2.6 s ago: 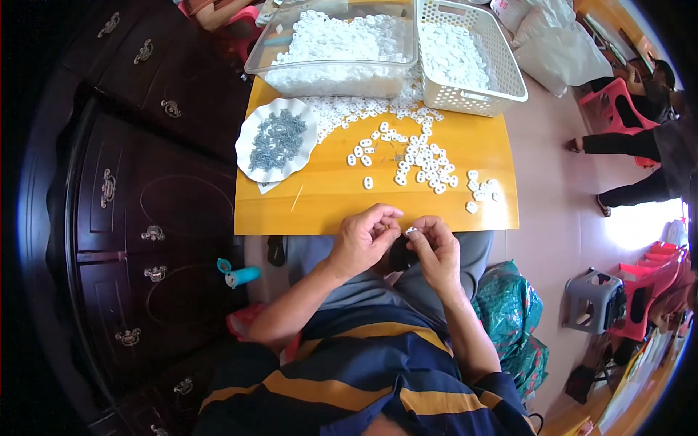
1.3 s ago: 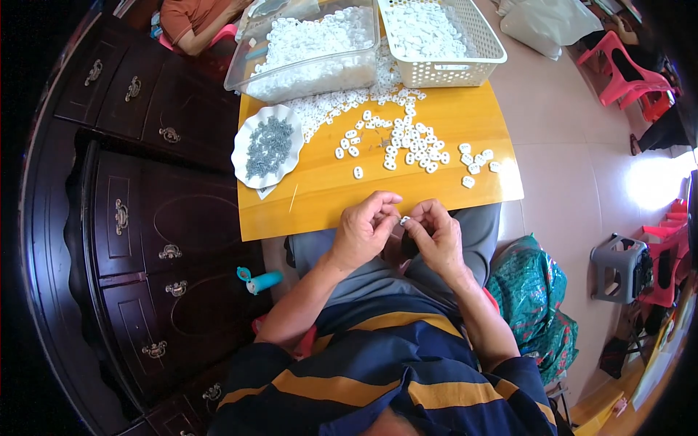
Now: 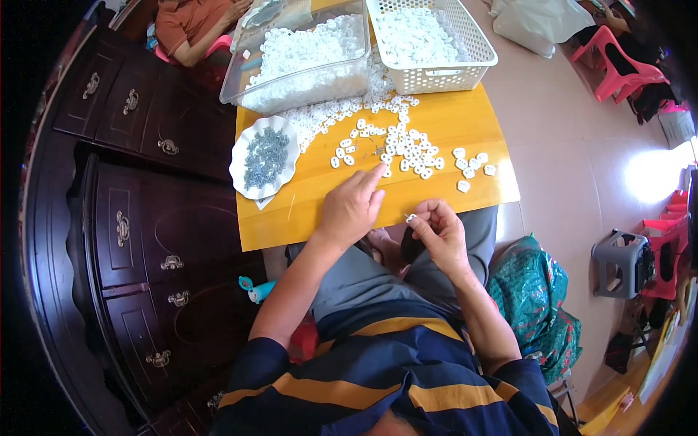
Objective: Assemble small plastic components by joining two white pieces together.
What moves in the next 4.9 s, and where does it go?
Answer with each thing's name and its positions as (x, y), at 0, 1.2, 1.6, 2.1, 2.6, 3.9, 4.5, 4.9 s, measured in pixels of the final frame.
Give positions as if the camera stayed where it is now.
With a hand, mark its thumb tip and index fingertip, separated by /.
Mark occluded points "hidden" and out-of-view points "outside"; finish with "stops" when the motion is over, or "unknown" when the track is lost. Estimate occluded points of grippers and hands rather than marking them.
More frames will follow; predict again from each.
white two-hole plastic shell: (386, 172) (390, 208) (390, 209) (393, 214) (396, 217) (405, 224) (406, 225) (411, 225)
left hand: (382, 193)/(384, 172) (390, 213)/(391, 205) (386, 206)/(392, 201) (390, 211)/(394, 200) (392, 213)/(397, 208) (409, 233)/(411, 209) (407, 232)/(409, 215) (412, 231)/(414, 215)
right hand: (414, 219)/(417, 213) (414, 219)/(416, 213) (414, 220)/(414, 214) (409, 224)/(412, 217) (409, 225)/(411, 219) (414, 220)/(406, 222) (417, 220)/(408, 225) (420, 220)/(412, 226)

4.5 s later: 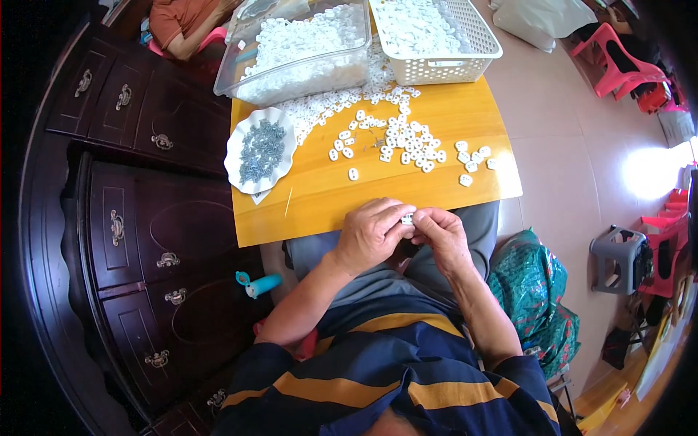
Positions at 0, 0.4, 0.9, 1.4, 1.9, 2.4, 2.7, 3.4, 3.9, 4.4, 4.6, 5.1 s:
white plastic inner piece: (409, 220) (413, 219) (418, 215) (476, 185) stops
white two-hole plastic shell: (407, 219) (411, 220) (417, 214) (476, 185) stops
left hand: (408, 227)/(410, 210) (413, 226)/(415, 210) (417, 223)/(418, 202) (387, 182)/(379, 155) (383, 177)/(371, 154) (390, 226)/(384, 207) (385, 228)/(387, 220) (388, 227)/(387, 223) (376, 211)/(372, 211) (374, 210)/(371, 206) (375, 212)/(375, 208) (367, 205)/(371, 198)
right hand: (418, 214)/(408, 219) (420, 214)/(412, 220) (426, 209)/(418, 216) (480, 181)/(486, 187) (481, 170)/(485, 171) (426, 166)/(429, 160) (396, 160)/(400, 153) (388, 166)/(395, 161) (386, 177)/(397, 172) (396, 195)/(396, 195) (394, 206)/(389, 200) (390, 204)/(389, 202)

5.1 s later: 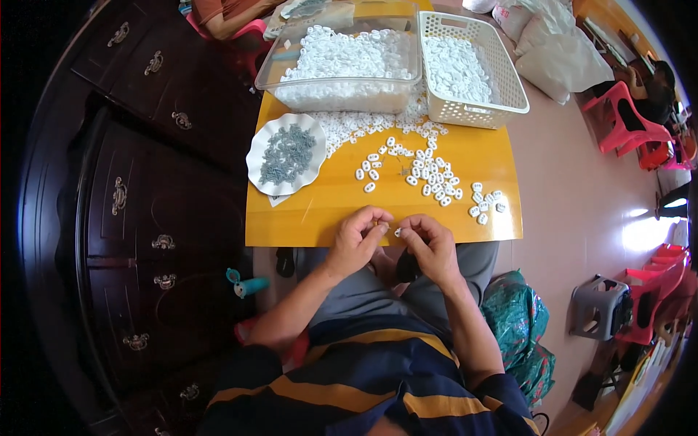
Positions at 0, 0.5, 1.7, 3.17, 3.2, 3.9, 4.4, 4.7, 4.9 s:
white plastic inner piece: (398, 232) (396, 235) (397, 234) (415, 217) (414, 220) (400, 233) (401, 232) (404, 228) (404, 225)
white two-hole plastic shell: (370, 187) (370, 187) (370, 187) (391, 222) (389, 219) (392, 223) (399, 227) (402, 225) (401, 222)
left hand: (383, 227)/(387, 221) (388, 229)/(391, 221) (370, 199)/(368, 182) (394, 229)/(394, 218) (390, 225)/(391, 214) (387, 226)/(399, 217) (391, 230)/(403, 219) (402, 237)/(410, 216) (406, 238)/(410, 213)
right hand: (405, 230)/(404, 228) (403, 233)/(406, 231) (402, 232)/(410, 233) (422, 216)/(428, 210) (421, 220)/(427, 212) (406, 233)/(411, 227) (407, 231)/(412, 226) (410, 225)/(416, 222) (411, 222)/(418, 220)

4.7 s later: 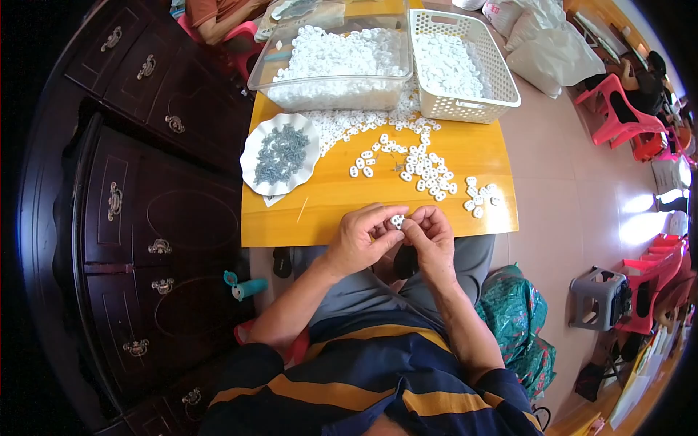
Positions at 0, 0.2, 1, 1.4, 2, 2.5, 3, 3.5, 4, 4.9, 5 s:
white plastic inner piece: (399, 223) (399, 221) (399, 221) (398, 222) (400, 224) (438, 216) (471, 200) (465, 209) stops
white two-hole plastic shell: (397, 220) (397, 217) (396, 220) (396, 222) (399, 224) (438, 216) (471, 200) (465, 209) stops
left hand: (398, 232)/(405, 211) (401, 233)/(405, 208) (397, 228)/(404, 208) (400, 232)/(402, 209) (402, 229)/(404, 214) (414, 222)/(415, 199) (390, 178)/(388, 164) (396, 173)/(393, 173) (380, 202)/(377, 200) unknown
right hand: (406, 220)/(411, 217) (406, 218)/(413, 216) (409, 215)/(411, 212) (406, 217)/(411, 215) (409, 218)/(416, 217) (444, 214)/(449, 213) (475, 200)/(480, 199) (474, 200)/(478, 195) (438, 197)/(433, 184) (426, 192)/(427, 185) (425, 193)/(428, 185)

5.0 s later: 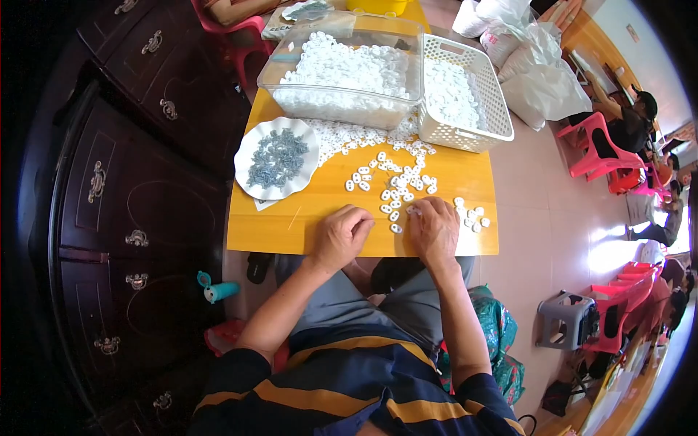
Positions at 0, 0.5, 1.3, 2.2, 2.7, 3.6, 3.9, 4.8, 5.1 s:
white plastic inner piece: hidden hidden hidden (370, 243) (362, 245) (379, 239) (385, 244) (385, 237) (392, 243)
left hand: (371, 221)/(367, 220) (360, 219)/(358, 218) (354, 219)/(352, 219) (368, 243)/(366, 241) (354, 242)/(352, 242) (372, 239)/(372, 238) (378, 240)/(378, 239) (380, 237)/(380, 237) (383, 239)/(383, 239)
right hand: (415, 212)/(418, 205) (400, 213)/(402, 209) (402, 204)/(408, 203) (371, 247)/(373, 243) (363, 251)/(361, 247) (381, 244)/(376, 245) (390, 242)/(386, 241) (388, 241)/(386, 237) (396, 243)/(394, 239)

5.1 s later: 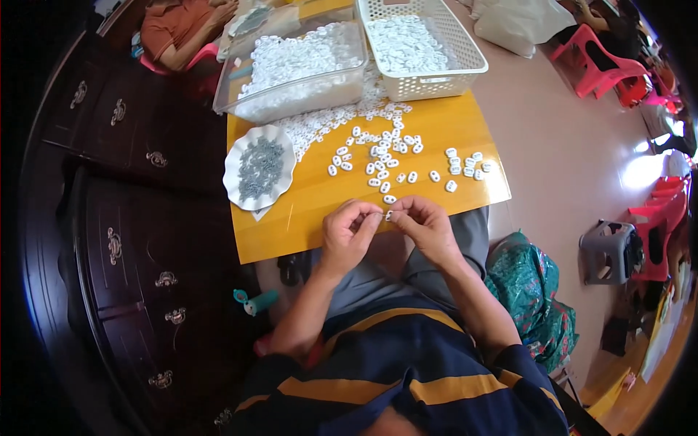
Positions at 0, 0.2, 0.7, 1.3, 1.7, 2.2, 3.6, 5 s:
white plastic inner piece: (389, 216) (388, 216) (388, 217) (392, 216) (402, 212) (416, 205) (404, 212) (407, 201)
white two-hole plastic shell: (389, 199) (389, 199) (389, 199) (389, 199) (389, 199) (390, 200) (379, 211) (407, 200)
left hand: (377, 214)/(377, 214) (378, 215)/(378, 215) (378, 215)/(378, 215) (386, 216)/(385, 217) (379, 205)/(380, 195) (391, 205)/(390, 196) (375, 214)/(379, 204) (413, 246)/(414, 238)
right hand: (393, 214)/(390, 211) (391, 216)/(389, 212) (392, 216)/(389, 213) (397, 217)/(396, 215) (405, 211)/(404, 209) (419, 206)/(419, 202) (408, 211)/(408, 206) (412, 198)/(410, 195)

